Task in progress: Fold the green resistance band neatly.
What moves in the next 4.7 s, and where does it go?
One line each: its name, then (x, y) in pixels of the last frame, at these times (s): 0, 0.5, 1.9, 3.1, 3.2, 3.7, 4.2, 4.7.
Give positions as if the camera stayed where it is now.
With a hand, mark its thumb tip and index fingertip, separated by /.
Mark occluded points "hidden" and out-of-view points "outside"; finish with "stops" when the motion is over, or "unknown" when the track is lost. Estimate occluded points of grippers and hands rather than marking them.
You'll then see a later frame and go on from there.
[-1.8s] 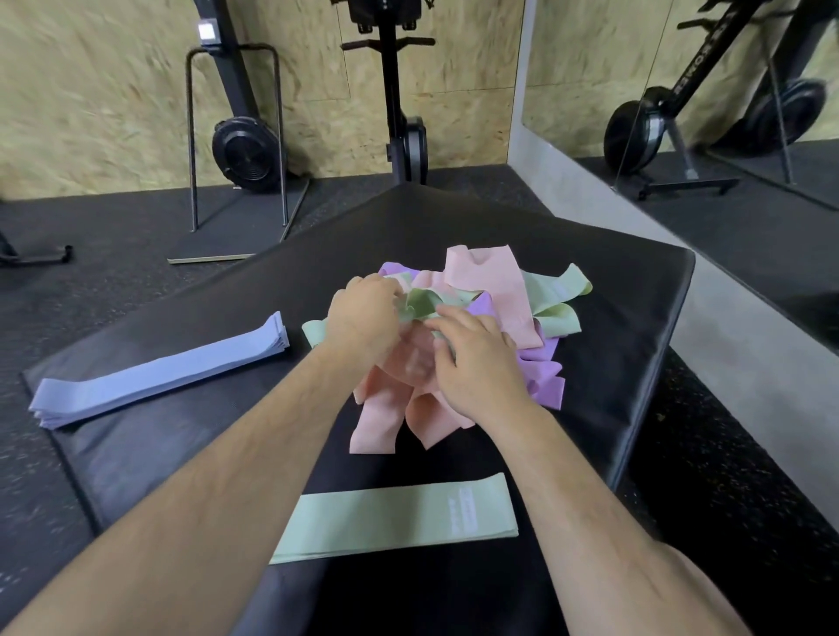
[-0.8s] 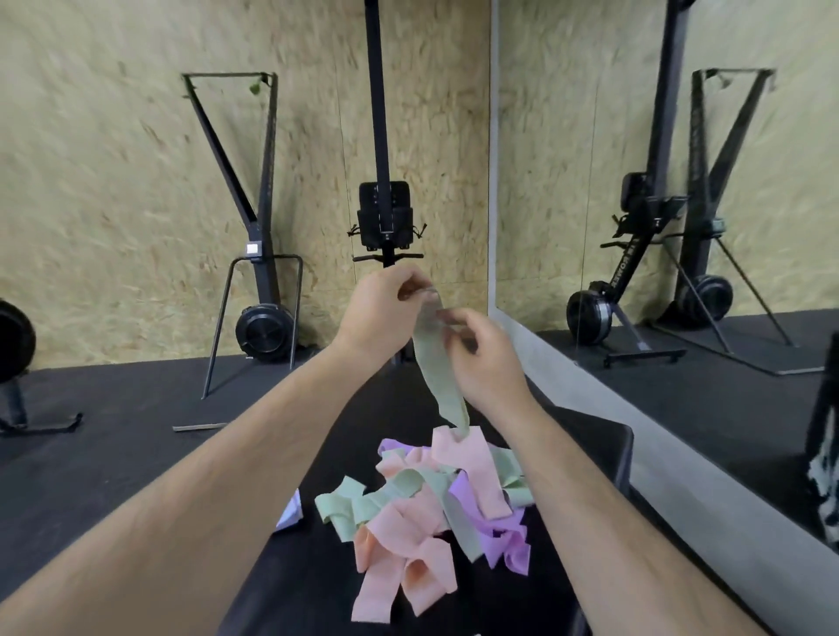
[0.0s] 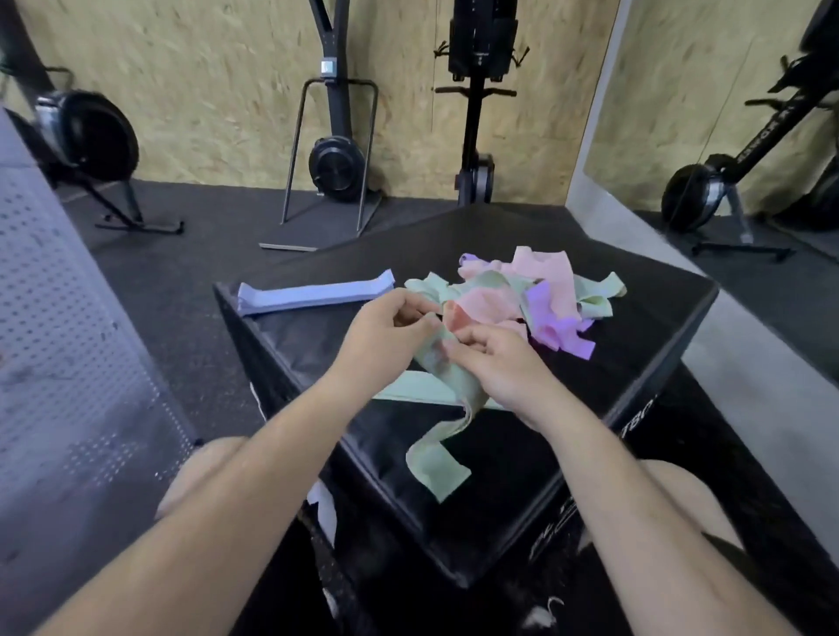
green resistance band: (456, 400) (451, 385) (431, 384) (445, 381) (447, 383) (442, 375) (445, 378) (423, 374)
left hand: (435, 319)/(439, 314) (376, 347)/(372, 345) (368, 400)/(375, 364) (383, 379)/(384, 352) (382, 379)/(380, 352) (426, 382)/(422, 357) (427, 377)/(425, 355) (475, 392)/(470, 363)
right hand: (443, 343)/(441, 360) (410, 357)/(424, 372) (393, 371)/(411, 380) (423, 381)/(453, 381) (423, 381)/(452, 381) (441, 373)/(469, 380) (462, 385)/(490, 385) (480, 383)/(492, 384)

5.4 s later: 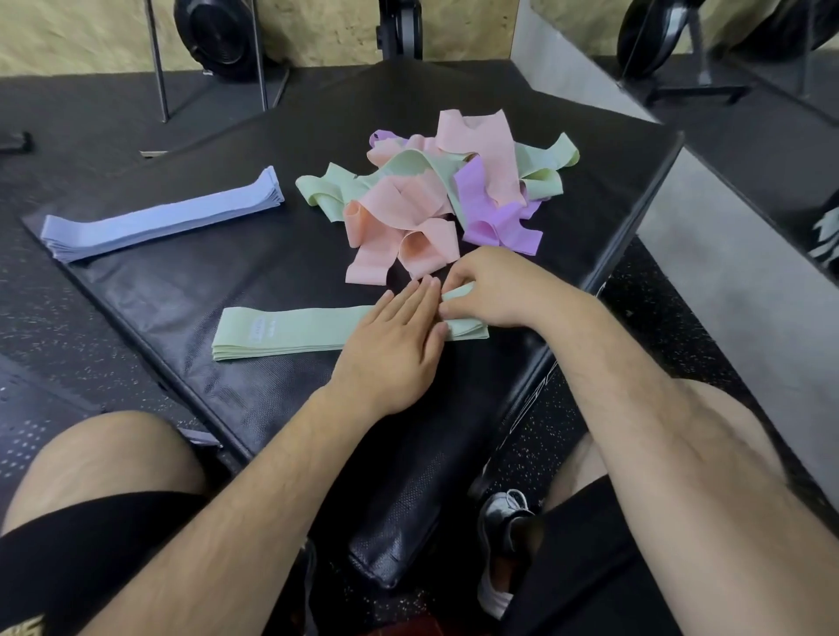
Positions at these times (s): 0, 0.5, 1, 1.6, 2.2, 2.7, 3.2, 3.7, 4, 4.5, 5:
green resistance band: (334, 327) (336, 327) (371, 324) stops
green resistance band: (419, 163) (419, 163) (419, 163) (419, 163) (445, 163) (439, 165) (448, 89) (407, 113) (335, 225) (405, 375) (378, 400)
left hand: (439, 326)/(428, 283) (442, 325)/(448, 278) (442, 295)/(448, 257) (430, 187)/(430, 190) (426, 191)/(426, 206) (410, 161)/(422, 175) (420, 89)/(439, 91) outside (310, 148)/(342, 127) (289, 364)/(292, 351) (262, 357)/(246, 332)
right hand: (445, 308)/(449, 307) (470, 309)/(459, 305) (444, 260)/(433, 250) (465, 210)/(448, 211) (458, 199)/(447, 205) (450, 185)/(440, 183) (455, 115)/(450, 82) outside (337, 138)/(327, 108) (365, 362)/(362, 357) (283, 357)/(333, 370)

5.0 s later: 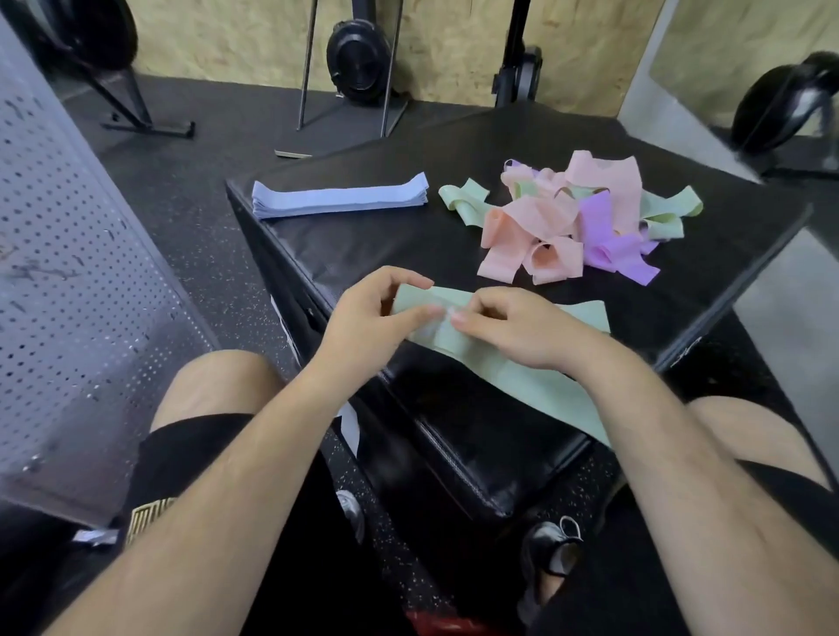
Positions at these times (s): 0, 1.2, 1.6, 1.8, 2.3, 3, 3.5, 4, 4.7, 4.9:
green resistance band: (505, 370) (492, 314) (500, 315) (497, 315) (498, 296) (492, 307) (506, 307) (476, 302) (461, 302) (458, 302)
left hand: (440, 305)/(431, 285) (399, 273)/(397, 271) (404, 275)/(420, 262) (425, 292)/(422, 274) (436, 294)/(423, 266) (479, 303)/(474, 276) (495, 312)/(489, 282) (546, 326)/(544, 295) (558, 335)/(555, 285) (556, 338)/(555, 302)
right hand: (449, 312)/(479, 334) (432, 290)/(465, 302) (428, 291)/(464, 293) (429, 289)/(461, 302) (486, 280)/(535, 283) (500, 300)/(530, 297) (547, 313)/(560, 311) (554, 312)/(561, 306) (575, 345)/(573, 306) (576, 341)/(570, 308)

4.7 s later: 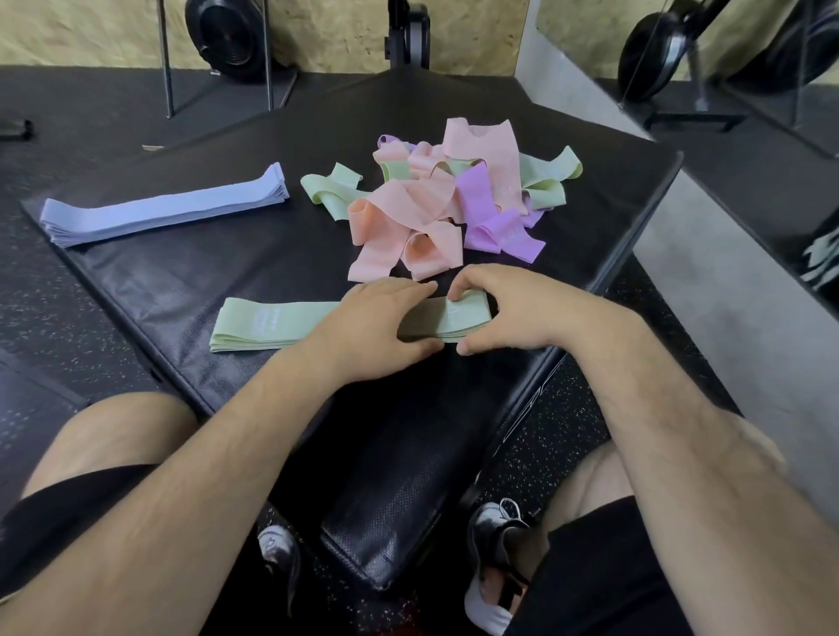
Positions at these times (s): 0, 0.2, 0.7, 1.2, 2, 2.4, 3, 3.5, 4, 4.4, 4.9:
green resistance band: (321, 321) (320, 321) (343, 323) stops
green resistance band: (334, 189) (334, 189) (334, 189) (329, 183) (328, 137) (315, 133) (340, 298) (353, 370) (348, 377) (346, 348) (342, 316)
left hand: (440, 339)/(433, 280) (439, 341)/(436, 298) (391, 268)/(395, 237) (319, 225)/(317, 194) (312, 202)/(290, 138) (282, 166)/(256, 102) (281, 317)/(276, 289) (300, 284)/(332, 297) (294, 303)/(289, 300) (243, 259)/(250, 264) (207, 257)/(203, 267)
right hand: (458, 347)/(453, 302) (460, 342)/(450, 305) (402, 274)/(388, 242) (327, 214)/(322, 201) (337, 138)/(327, 108) (331, 135)/(302, 83) (374, 323)/(343, 279) (342, 383)/(333, 304) (294, 322)/(303, 328) (267, 301)/(298, 314) (276, 283)/(316, 302)

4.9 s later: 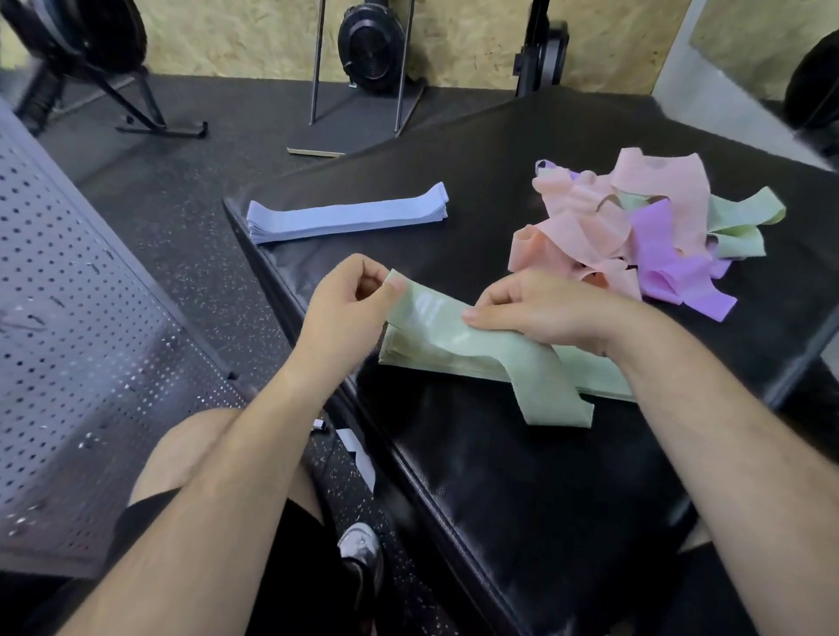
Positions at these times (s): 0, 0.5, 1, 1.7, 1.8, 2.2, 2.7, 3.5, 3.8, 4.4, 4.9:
green resistance band: (498, 349) (507, 356) (514, 370) (541, 368) (539, 365) (524, 364) (525, 352) (478, 345) (477, 345) (480, 346) (527, 370)
left hand: (398, 278)/(393, 287) (410, 310)/(413, 310) (404, 318)/(406, 313) (465, 344)/(448, 309) (470, 345)/(450, 308) (470, 345)/(447, 302) (525, 364)/(511, 317) (606, 374)/(583, 333) (620, 380)/(619, 332) (623, 389)/(638, 352) (698, 322)/(710, 298)
right hand: (459, 312)/(487, 335) (476, 308)/(507, 312) (470, 333)/(501, 343) (487, 337)/(519, 349) (498, 336)/(534, 350) (517, 351)/(559, 354) (562, 351)/(590, 355) (623, 364)/(627, 360) (657, 368)/(663, 361) (653, 384)/(654, 368) (733, 307)/(710, 300)

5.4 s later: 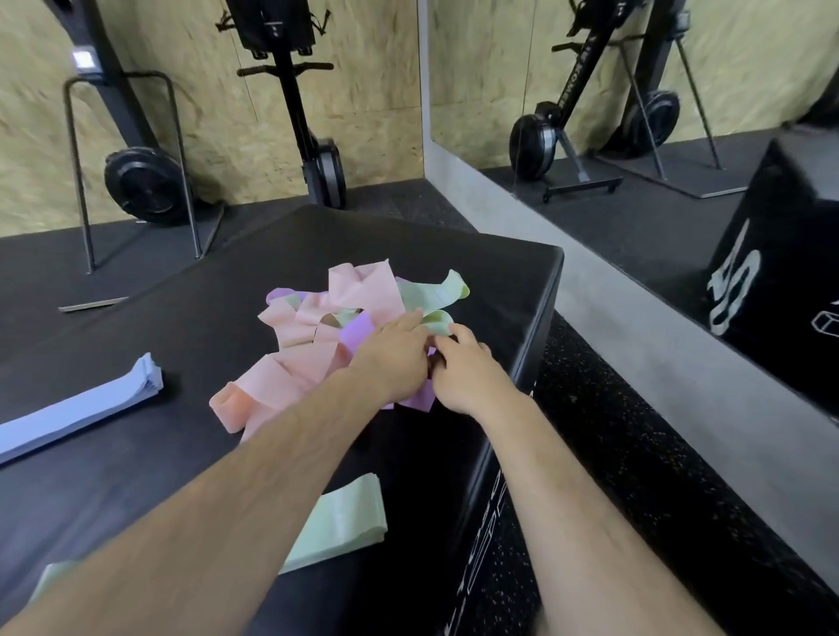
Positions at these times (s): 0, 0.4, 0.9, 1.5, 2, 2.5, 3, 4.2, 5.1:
green resistance band: (437, 323) (437, 324) (388, 268) (269, 193) outside outside outside (227, 538) (270, 556)
left hand: (422, 346)/(430, 331) (430, 335)/(429, 341) (366, 261)/(384, 242) (222, 64)/(202, 13) unknown
right hand: (439, 359)/(427, 344) (448, 338)/(443, 332) (417, 285)/(395, 257) (275, 77)/(205, 1) unknown

